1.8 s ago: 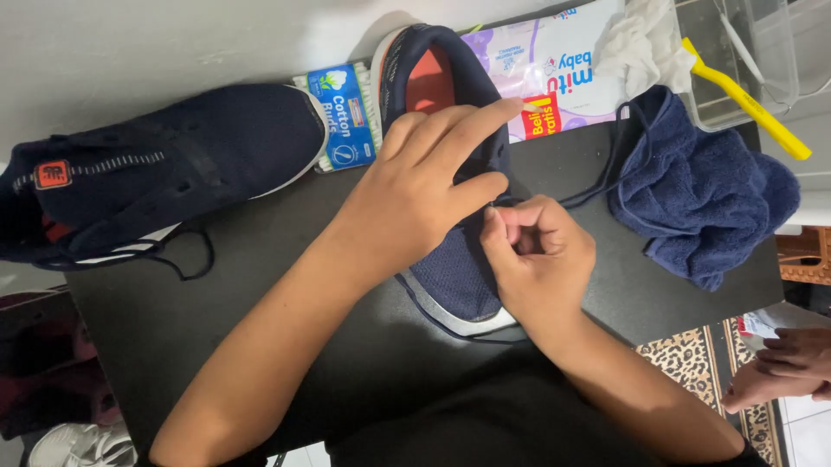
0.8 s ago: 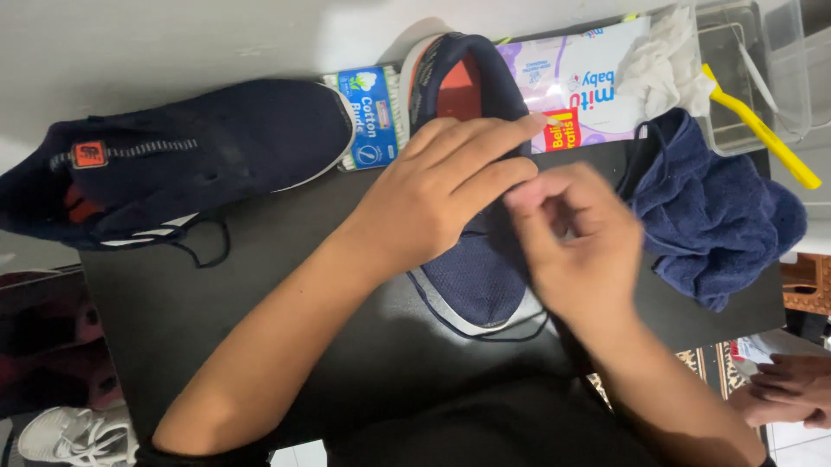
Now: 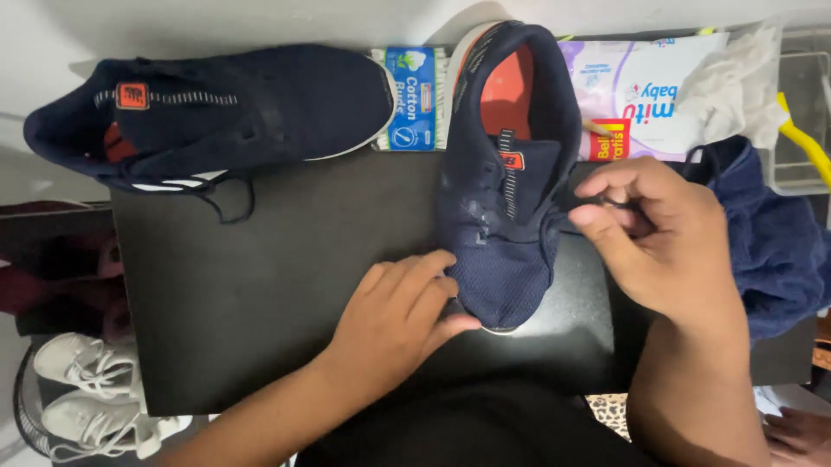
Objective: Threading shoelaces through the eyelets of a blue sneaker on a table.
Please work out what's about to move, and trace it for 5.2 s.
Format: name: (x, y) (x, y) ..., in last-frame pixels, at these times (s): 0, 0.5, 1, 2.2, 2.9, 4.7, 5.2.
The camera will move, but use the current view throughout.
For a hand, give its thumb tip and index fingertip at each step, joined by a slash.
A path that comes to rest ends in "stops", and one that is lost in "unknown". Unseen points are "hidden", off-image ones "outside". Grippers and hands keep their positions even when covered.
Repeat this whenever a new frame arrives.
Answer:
navy shoelace: (578, 214) (560, 216) (564, 216) (617, 229) (594, 220) hidden (562, 268)
left hand: (481, 322)/(448, 293) (489, 363)/(475, 344) (529, 337)/(467, 219) (531, 304)/(479, 217) (530, 301)/(488, 224) (480, 262)/(475, 230) (516, 380)/(543, 314)
right hand: (579, 208)/(589, 196) (547, 215)/(570, 226) (560, 196)/(572, 207) (714, 115)/(723, 117) (622, 154)/(635, 165) unknown

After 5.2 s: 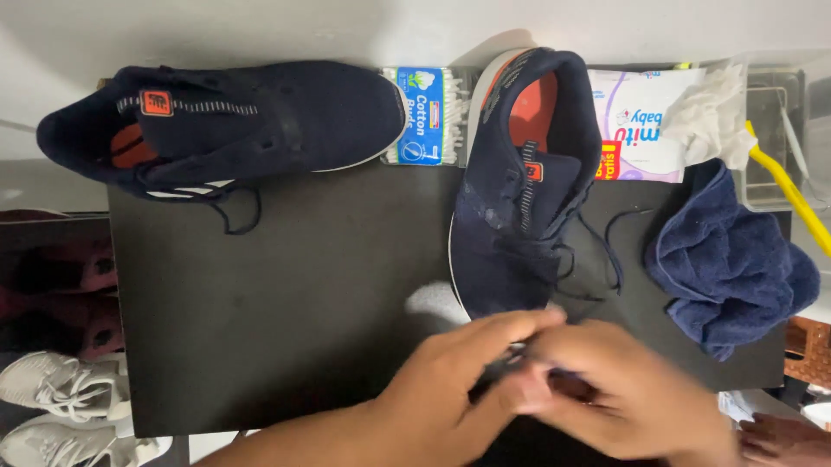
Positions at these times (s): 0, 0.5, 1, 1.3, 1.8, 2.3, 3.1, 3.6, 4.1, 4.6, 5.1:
navy shoelace: (564, 272) (566, 272) (563, 266) (553, 268) (559, 234) (561, 240) (558, 242) (558, 240) (561, 237) (559, 233) (559, 227)
left hand: (530, 376)/(551, 314) (413, 289)/(433, 304) (504, 317)/(512, 307) (525, 280)/(510, 214) (534, 190)/(478, 178) (520, 251)/(498, 227) (498, 207)/(494, 230) (486, 211)/(491, 232) (491, 207)/(491, 231) (474, 202)/(503, 201) (480, 212)/(500, 209)
right hand: (525, 401)/(550, 396) (497, 372)/(484, 363) (503, 327)/(508, 296) (584, 297)/(571, 298) (549, 275)/(533, 283) (546, 265)/(538, 265) (513, 259)/(515, 270) (499, 254)/(498, 259) (512, 249)/(500, 250) (498, 238)/(504, 236) (492, 226)/(501, 228)

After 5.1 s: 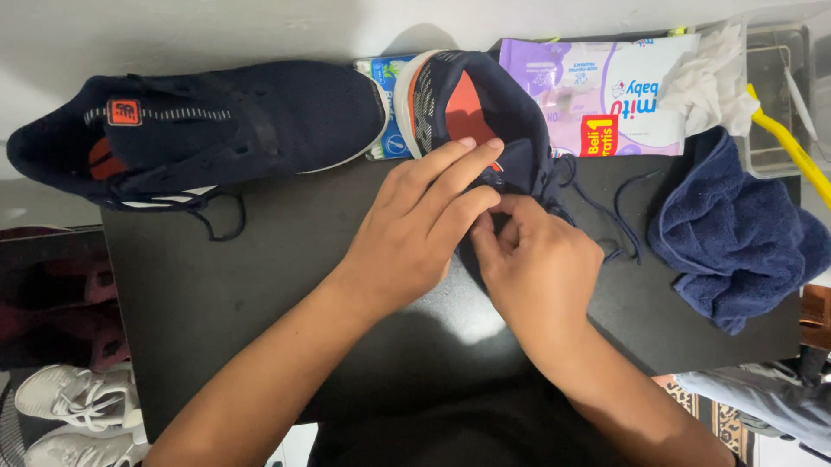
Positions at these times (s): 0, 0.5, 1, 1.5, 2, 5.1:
navy sneaker with orange insole: (499, 188) (500, 181) (498, 185) (504, 182) (486, 190) (449, 181)
navy shoelace: (556, 210) (567, 217) (522, 268) (437, 234) (380, 206) (468, 237)
left hand: (469, 202)/(490, 197) (475, 232)/(500, 184) (522, 272)/(533, 268) (86, 324)/(138, 336) (248, 340)/(165, 349) (285, 241)/(315, 244)
right hand: (486, 214)/(496, 215) (802, 251)/(789, 268) (553, 255)/(564, 261) (568, 143)/(574, 123) (538, 180)/(562, 163) (566, 271)/(626, 278)

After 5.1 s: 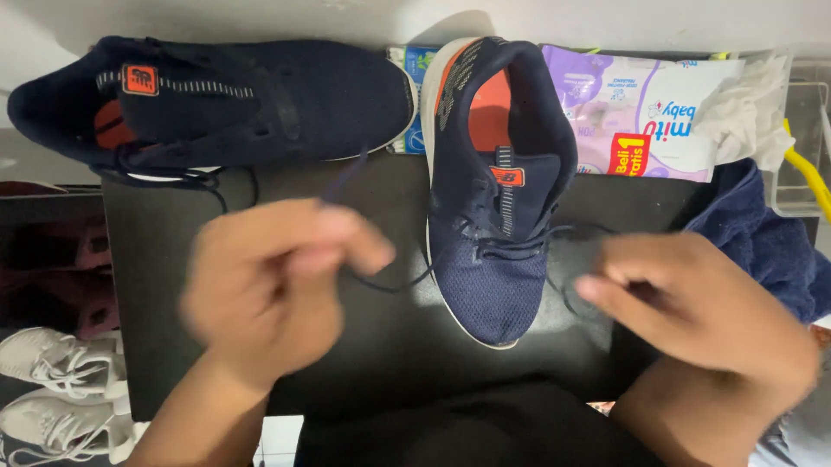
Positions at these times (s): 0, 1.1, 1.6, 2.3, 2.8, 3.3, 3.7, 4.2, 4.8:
navy shoelace: (500, 249) (560, 216) (576, 202) (604, 220) (616, 220) (620, 220) (620, 221) (620, 220) (516, 239)
left hand: (316, 238)/(344, 242) (459, 230)/(454, 225) (450, 219)/(447, 217) (450, 219)/(449, 217) (449, 218)/(449, 215) (409, 194)/(445, 173) (409, 195)/(452, 190) (408, 194)/(453, 191) (434, 227)/(456, 226)
right hand: (589, 291)/(649, 305) (649, 211)/(624, 212) (680, 169)/(676, 125) (744, 156)/(729, 119) (729, 165)/(735, 140) (719, 183)/(730, 124) (718, 183)/(730, 127) (719, 185)/(730, 128) (607, 234)/(570, 249)

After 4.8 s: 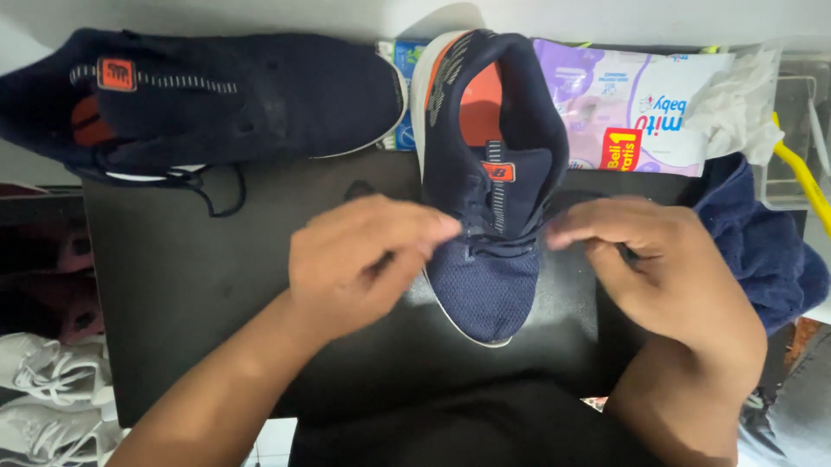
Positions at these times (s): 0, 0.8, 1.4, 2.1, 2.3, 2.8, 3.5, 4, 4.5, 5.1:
navy sneaker with orange insole: (491, 187) (491, 187) (496, 190) (495, 190) (494, 189) (494, 190) (494, 187) (497, 190) (494, 208) (487, 206)
navy shoelace: (509, 241) (569, 244) (553, 234) (536, 240) (535, 241) (534, 239) (531, 232) (531, 231) (583, 227) (586, 200)
left hand: (426, 231)/(448, 230) (542, 307)/(544, 293) (550, 186)/(585, 177) (550, 180)/(581, 174) (548, 178)/(581, 174) (548, 178)/(581, 177) (543, 174)/(585, 156) (539, 183)/(591, 151) (509, 212)/(559, 198) (483, 334)/(510, 174)
right hand: (599, 235)/(563, 250) (588, 252)/(591, 241) (571, 231)/(569, 220) (545, 224)/(558, 236) (546, 223)/(557, 236) (545, 218)/(561, 234) (546, 199)/(552, 209) (555, 187)/(562, 198) outside/(829, 239) (726, 166)/(708, 189)

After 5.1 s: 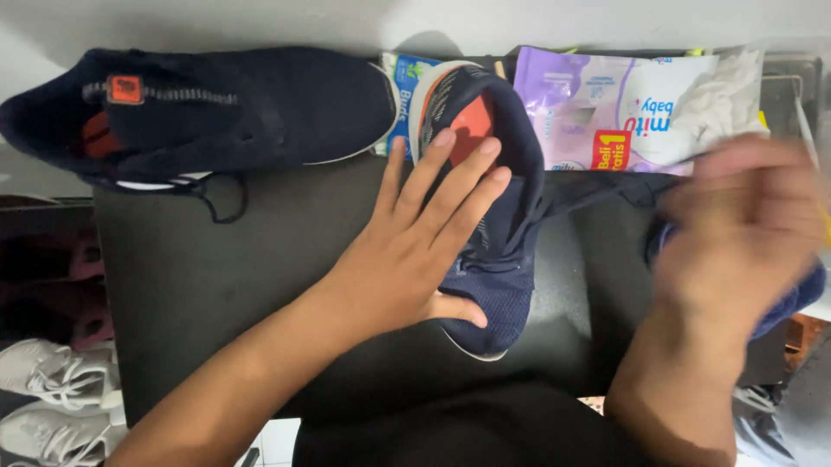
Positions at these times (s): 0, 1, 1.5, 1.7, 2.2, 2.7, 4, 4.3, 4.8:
navy sneaker with orange insole: (483, 210) (484, 214) (473, 208) (471, 209) (475, 211) (478, 210) (483, 220) (492, 225) (493, 228)
navy shoelace: (578, 202) (551, 257) (548, 251) (547, 249) (545, 243) (538, 247) (542, 268) (517, 253) (532, 260)
left hand: (481, 335)/(500, 178) (455, 221)/(482, 195) (446, 205)/(479, 186) (443, 205)/(478, 186) (448, 209)/(478, 179) (448, 202)/(467, 171) (474, 220)/(454, 207) (480, 220)/(464, 224) (478, 199)/(453, 219)
right hand: (711, 166)/(695, 189) (597, 281)/(599, 288) unknown

